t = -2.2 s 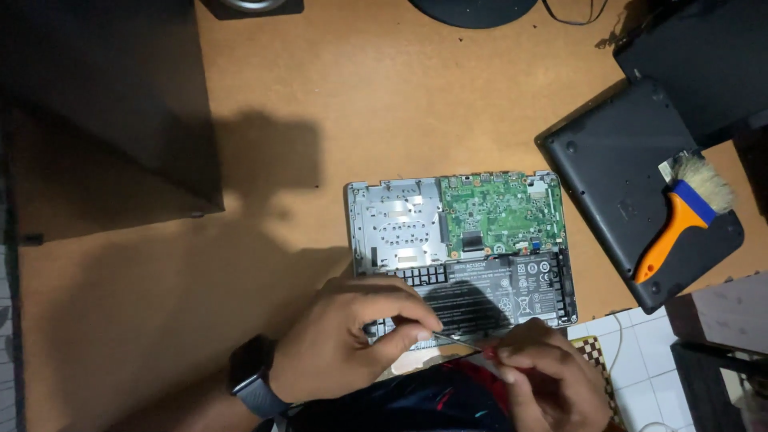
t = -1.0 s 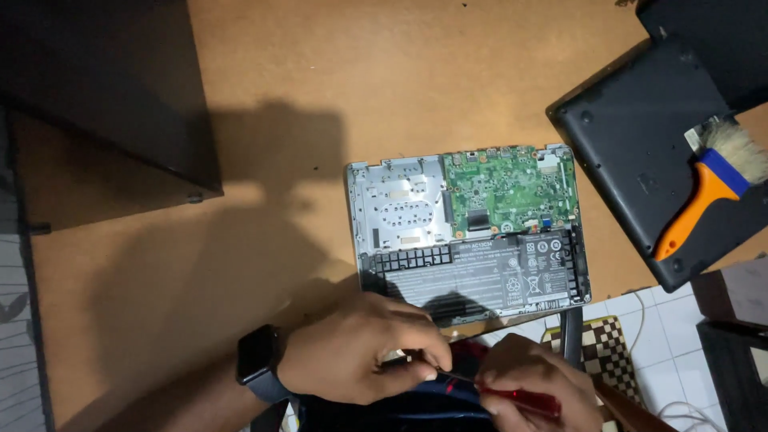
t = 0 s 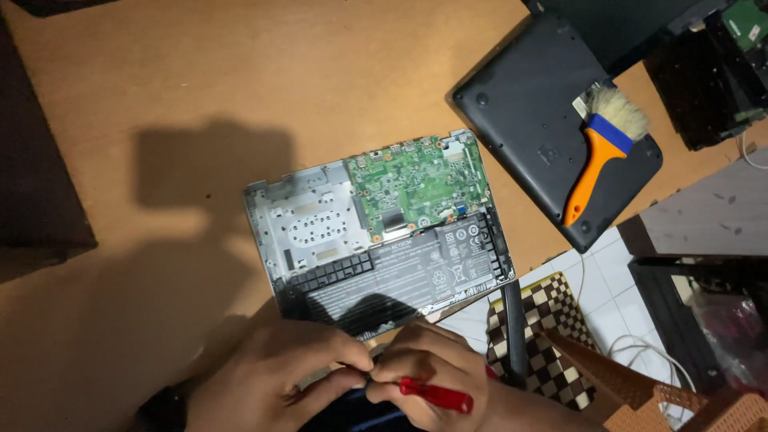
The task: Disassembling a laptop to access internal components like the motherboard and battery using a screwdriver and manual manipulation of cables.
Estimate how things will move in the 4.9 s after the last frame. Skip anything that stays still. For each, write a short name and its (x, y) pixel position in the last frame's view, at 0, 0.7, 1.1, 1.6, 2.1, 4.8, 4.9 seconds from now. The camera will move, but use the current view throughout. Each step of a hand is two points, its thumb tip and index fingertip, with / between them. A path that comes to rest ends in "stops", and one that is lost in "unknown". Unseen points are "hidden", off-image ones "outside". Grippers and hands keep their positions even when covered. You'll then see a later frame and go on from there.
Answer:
red-handled screwdriver: (420, 390) (409, 321) (416, 310) (427, 335) (450, 312) hidden hidden
left hand: (363, 373)/(370, 371) (346, 322)/(355, 306) (358, 319)/(364, 309) (373, 308)/(387, 302) (388, 316)/(392, 275) (516, 237)/(517, 231) (524, 239)/(518, 241)
right hand: (376, 378)/(379, 375) (372, 315)/(369, 305) (378, 308)/(375, 300) (409, 315)/(396, 302) (412, 295)/(422, 289) (515, 361)/(503, 231) (529, 238)/(523, 223)

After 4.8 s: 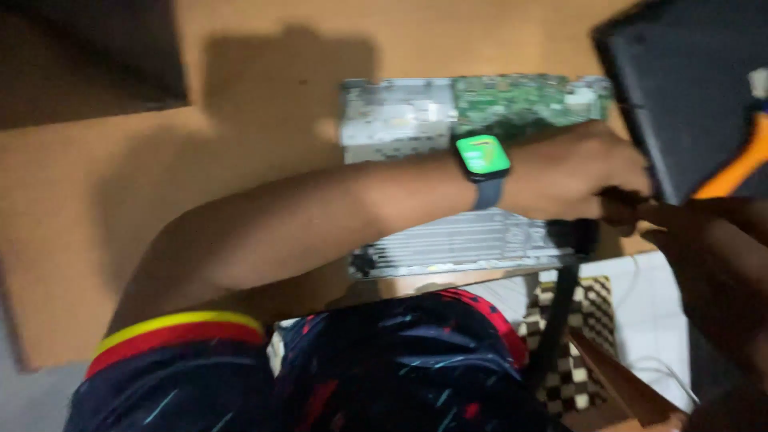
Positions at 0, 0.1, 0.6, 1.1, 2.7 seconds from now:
left hand: (629, 220)/(633, 213) (640, 224)/(629, 225) (612, 193)/(640, 218) (638, 223)/(657, 218) (561, 295)/(585, 251)
right hand: (587, 349)/(630, 206) (652, 223)/(653, 204) (659, 229)/(657, 201) (663, 239)/(685, 221) outside

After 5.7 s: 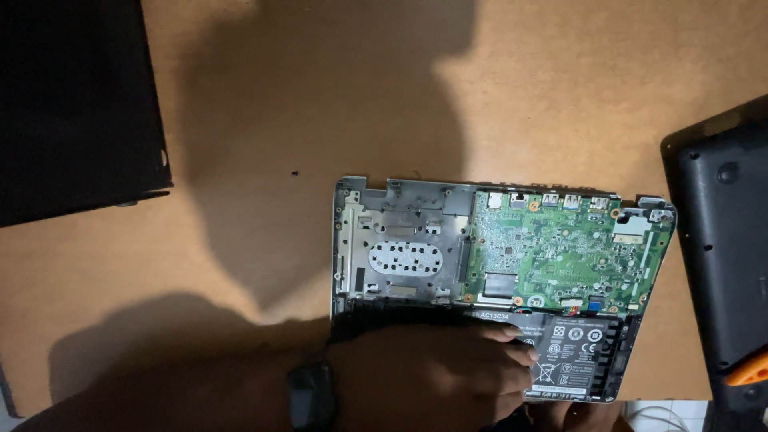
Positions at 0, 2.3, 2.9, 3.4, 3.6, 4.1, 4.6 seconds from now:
red-handled screwdriver: hidden outside outside outside outside outside (514, 428)
tiny black screw: (295, 173) hidden outside hidden hidden hidden hidden
left hand: (518, 421)/(488, 413) (237, 212)/(256, 227) outside outside outside outside (402, 431)/(433, 388)

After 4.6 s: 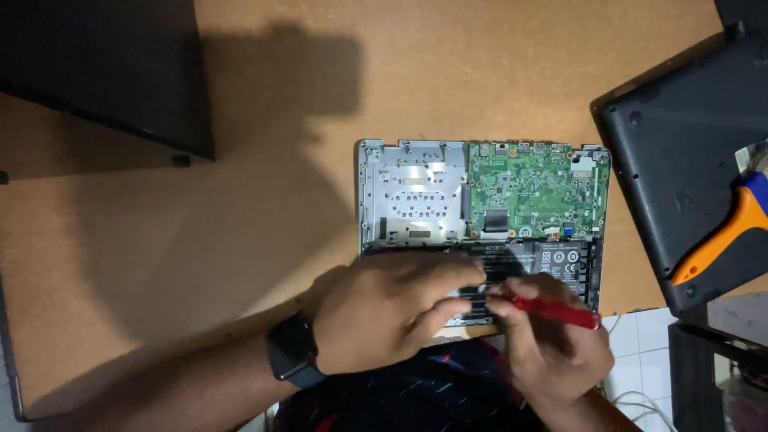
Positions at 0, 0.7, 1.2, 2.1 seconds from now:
red-handled screwdriver: (538, 307) (532, 240) (513, 244) (504, 243)
left hand: (460, 301)/(477, 269) (422, 247)/(444, 231) (437, 248)/(455, 233) (458, 238)/(482, 245)
right hand: (493, 302)/(518, 287) (502, 239)/(516, 231) (481, 243)/(504, 236) (543, 280)/(504, 240)

